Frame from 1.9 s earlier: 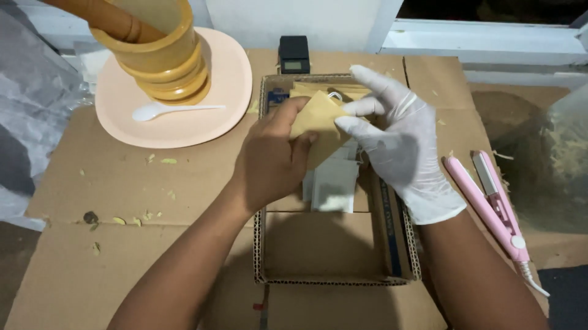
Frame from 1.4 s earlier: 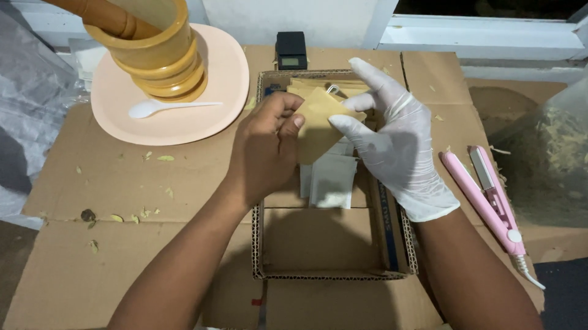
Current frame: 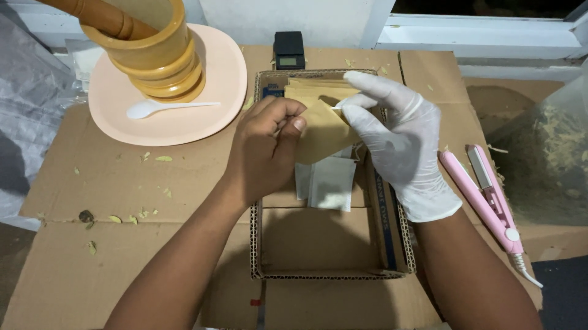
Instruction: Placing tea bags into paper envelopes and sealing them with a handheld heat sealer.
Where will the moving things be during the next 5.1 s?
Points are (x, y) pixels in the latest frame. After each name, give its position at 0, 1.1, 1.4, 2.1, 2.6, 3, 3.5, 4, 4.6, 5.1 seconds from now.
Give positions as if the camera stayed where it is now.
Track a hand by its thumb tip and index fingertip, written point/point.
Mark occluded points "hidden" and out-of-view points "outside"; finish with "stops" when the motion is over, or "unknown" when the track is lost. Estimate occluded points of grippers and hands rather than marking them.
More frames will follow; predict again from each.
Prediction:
brown paper envelope: (323, 131) (320, 130) (320, 130) (317, 132) (319, 130) (319, 125) (318, 123) (313, 151) (331, 164) (334, 197)
left hand: (296, 121)/(302, 123) (295, 117)/(303, 120) (295, 116)/(302, 120) (297, 118)/(302, 117) (294, 116)/(302, 116) (293, 114)/(297, 116) (287, 112)/(290, 117) (323, 145)/(312, 106) (334, 171)/(322, 130) (320, 194)/(324, 152)
right hand: (348, 106)/(348, 78) (356, 113)/(363, 59) (342, 115)/(356, 74) (332, 128)/(342, 81) (322, 139)/(341, 76) (332, 121)/(359, 61) (341, 119)/(361, 69) (343, 128)/(345, 84) (330, 169)/(315, 147) (342, 202)/(332, 163)

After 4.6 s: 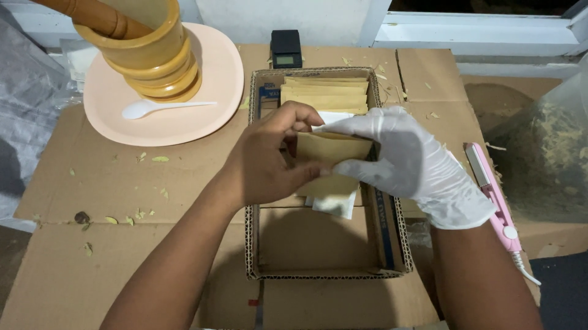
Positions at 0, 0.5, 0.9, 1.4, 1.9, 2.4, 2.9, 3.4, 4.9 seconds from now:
brown paper envelope: (329, 163) (332, 196) (329, 173) (330, 166) (339, 162) stops
pink handheld heat sealer: (487, 194) (487, 194) (487, 194) (487, 194) (487, 194) (487, 194) (487, 194) (470, 187) (370, 115)
left hand: (332, 170)/(320, 129) (318, 193)/(321, 151) (312, 168)/(314, 144) (318, 165)/(315, 140) (333, 169)/(330, 115) (462, 205)/(454, 107) (514, 243)/(521, 166) (479, 206)/(475, 185) (315, 145)/(306, 114)
right hand: (327, 169)/(313, 146) (341, 201)/(330, 162) (343, 175)/(338, 145) (342, 161)/(342, 122) (345, 150)/(345, 119) (432, 173)/(443, 123) (513, 186)/(527, 164) (483, 195)/(500, 180) (372, 136)/(385, 82)

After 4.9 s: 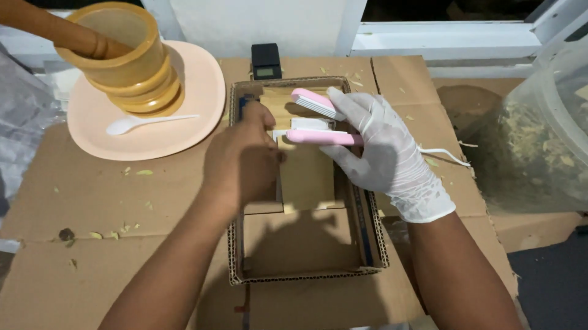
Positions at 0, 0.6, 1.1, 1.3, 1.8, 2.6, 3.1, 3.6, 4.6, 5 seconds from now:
brown paper envelope: (307, 174) (300, 162) (299, 162) (302, 163) (298, 159) (301, 160) (301, 162) (297, 157) (300, 163) (301, 160)
pink handheld heat sealer: (333, 124) (333, 141) (330, 147) (331, 141) (331, 140) (330, 138) (329, 138) (333, 140) (327, 143) (326, 143)
left hand: (279, 155)/(269, 128) (284, 152)/(268, 137) (286, 159)/(272, 138) (299, 162)/(277, 118) (296, 150)/(289, 124) (296, 158)/(290, 132) (294, 157)/(285, 123) (290, 157)/(277, 118) (300, 172)/(297, 135) (301, 169)/(296, 139)
right hand: (329, 143)/(332, 93) (328, 153)/(324, 119) (321, 162)/(321, 129) (323, 152)/(323, 122) (320, 155)/(320, 120) (321, 144)/(317, 125) (323, 143)/(319, 123) (322, 150)/(324, 122) (319, 145)/(302, 128) (317, 148)/(308, 140)

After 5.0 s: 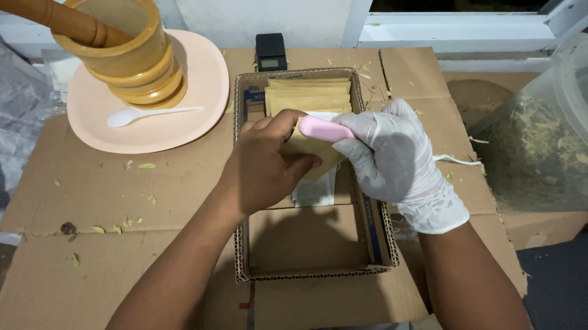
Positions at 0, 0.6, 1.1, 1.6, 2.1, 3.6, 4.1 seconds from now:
brown paper envelope: (314, 151) (312, 149) (313, 149) (310, 150) (311, 153) (311, 159) (307, 170)
left hand: (315, 161)/(312, 128) (311, 159)/(300, 134) (310, 160)/(291, 142) (312, 159)/(295, 139) (309, 159)/(291, 141) (312, 158)/(298, 134) (313, 153)/(303, 137)
right hand: (336, 138)/(325, 130) (334, 133)/(320, 128) (330, 133)/(324, 130) (329, 141)/(322, 130) (322, 137)/(325, 145) (323, 139)/(326, 147) (321, 141)/(323, 147)

